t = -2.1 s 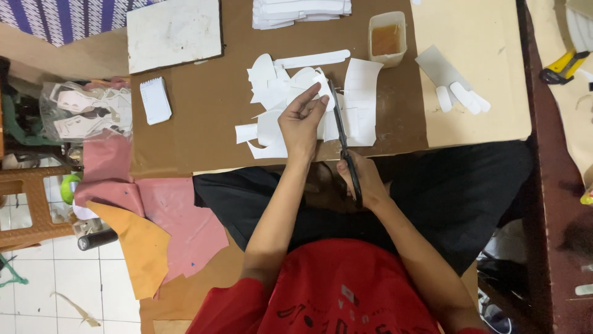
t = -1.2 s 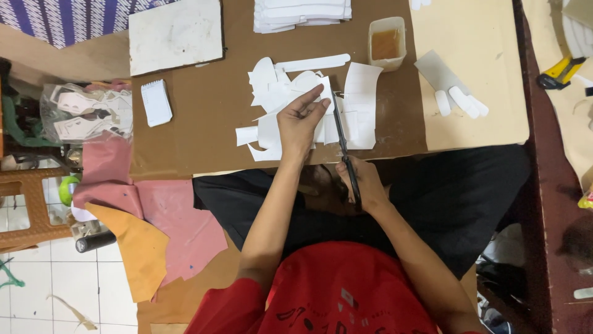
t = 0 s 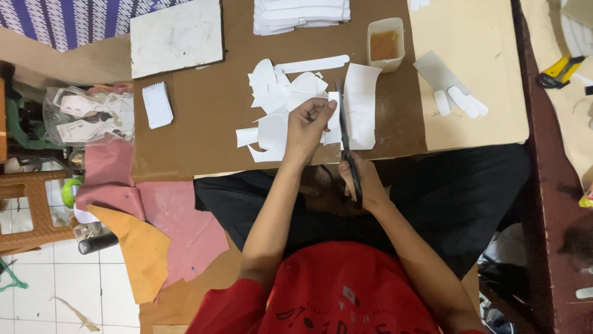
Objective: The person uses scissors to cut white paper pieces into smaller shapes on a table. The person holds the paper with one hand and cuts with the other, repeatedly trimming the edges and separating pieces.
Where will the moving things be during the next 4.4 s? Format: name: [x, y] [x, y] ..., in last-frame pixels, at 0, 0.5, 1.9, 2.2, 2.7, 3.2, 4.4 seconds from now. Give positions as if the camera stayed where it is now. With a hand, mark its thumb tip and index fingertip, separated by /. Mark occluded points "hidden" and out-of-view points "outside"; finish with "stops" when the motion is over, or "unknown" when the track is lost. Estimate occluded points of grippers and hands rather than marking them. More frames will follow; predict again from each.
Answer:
black scissors: [347, 148] [347, 147] [347, 148] [348, 148] [348, 147] [348, 146] [463, 87]
small white paper strip: [334, 108] [331, 112] [324, 111] [323, 108] [320, 100] [321, 93] [475, 104]
left hand: [334, 104]/[333, 107] [335, 105]/[335, 109] [334, 108]/[333, 113] [331, 106]/[331, 111] [328, 101]/[328, 107] [326, 97]/[324, 104] [316, 110]/[310, 109]
right hand: [339, 159]/[340, 174] [342, 159]/[342, 176] [346, 160]/[344, 180] [346, 158]/[346, 182] [346, 156]/[349, 180] [344, 155]/[350, 180] [448, 115]/[462, 114]

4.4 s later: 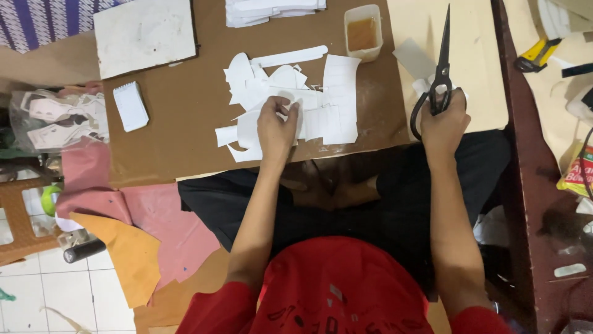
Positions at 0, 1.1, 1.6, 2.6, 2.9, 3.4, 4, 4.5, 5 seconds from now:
black scissors: [442, 74] [375, 126] [353, 166] [364, 157] [336, 174] [336, 161] stops
rectangular white paper piece: [304, 121] [323, 154] [287, 131] [323, 95] [329, 90] [336, 99] stops
left hand: [294, 105]/[288, 105] [327, 139]/[322, 130] [301, 125]/[290, 118] [305, 122]/[296, 103] [309, 116]/[300, 94] [319, 122]/[311, 101] stops
right hand: [428, 103]/[441, 102] [339, 153]/[356, 150] [346, 183]/[339, 179] [350, 174]/[350, 173] [327, 194]/[325, 186] [335, 181]/[327, 182] [334, 175]/[328, 186] [332, 171]/[330, 184] [329, 170]/[333, 188]

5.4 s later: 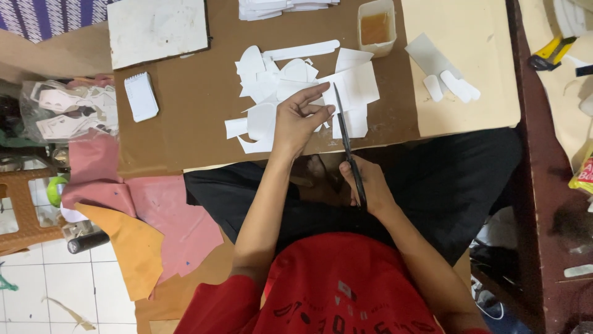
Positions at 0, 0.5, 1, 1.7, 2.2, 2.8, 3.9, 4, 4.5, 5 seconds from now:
black scissors: [347, 148] [348, 142] [349, 142] [350, 138] stops
rectangular white paper piece: [347, 88] [349, 94] [334, 98] [337, 102] [340, 110] [335, 103] [330, 99] [330, 98] [328, 94] [326, 91]
left hand: [332, 110]/[324, 88] [336, 114]/[329, 89] [336, 113]/[329, 89] [338, 96]/[339, 104] [340, 101]/[340, 108] [335, 98]/[337, 102] [343, 98]/[340, 104] [343, 98]/[340, 103] [341, 96]/[338, 101] [337, 95]/[334, 100]
right hand: [339, 159]/[345, 183] [341, 154]/[343, 174] [341, 152]/[346, 177] [344, 153]/[344, 174] [349, 149]/[345, 170] [350, 151]/[350, 175] [351, 150]/[343, 168] [351, 149]/[344, 169] [349, 148]/[345, 172] [347, 150]/[349, 176]

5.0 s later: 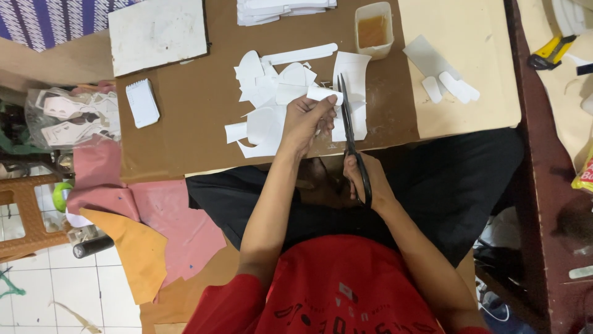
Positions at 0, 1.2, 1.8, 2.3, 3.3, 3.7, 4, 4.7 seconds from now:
rectangular white paper piece: [324, 96] [326, 91] [328, 87] [328, 87] [331, 92] [332, 96] [334, 98] [337, 107]
left hand: [335, 100]/[333, 105] [332, 100]/[321, 90] [331, 100]/[322, 86] [331, 100]/[323, 84] [333, 106]/[326, 89] [333, 108]/[328, 90] [334, 111]/[330, 89] [338, 102]/[338, 106]
right hand: [347, 154]/[349, 180] [340, 155]/[337, 171] [340, 156]/[342, 175] [338, 155]/[343, 177] [337, 152]/[340, 172] [339, 150]/[341, 174] [340, 152]/[338, 171] [342, 141]/[338, 159]

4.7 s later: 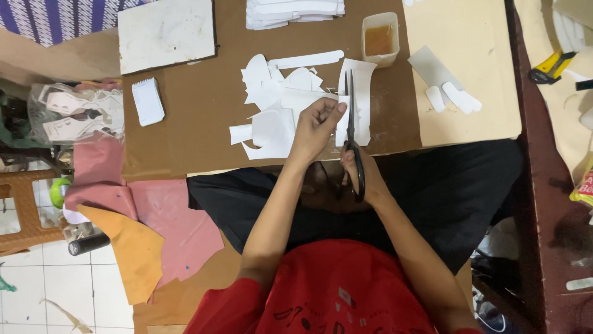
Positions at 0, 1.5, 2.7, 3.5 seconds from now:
black scissors: [351, 136] [349, 138] [348, 137] [390, 109]
rectangular white paper piece: [343, 111] [329, 99] [323, 95] [357, 125]
left hand: [344, 107]/[344, 111] [333, 93]/[333, 99] [327, 95]/[327, 102] [349, 133]/[351, 131]
right hand: [347, 145]/[341, 163] [347, 149]/[348, 176] [348, 145]/[346, 170] [358, 131]/[375, 132]

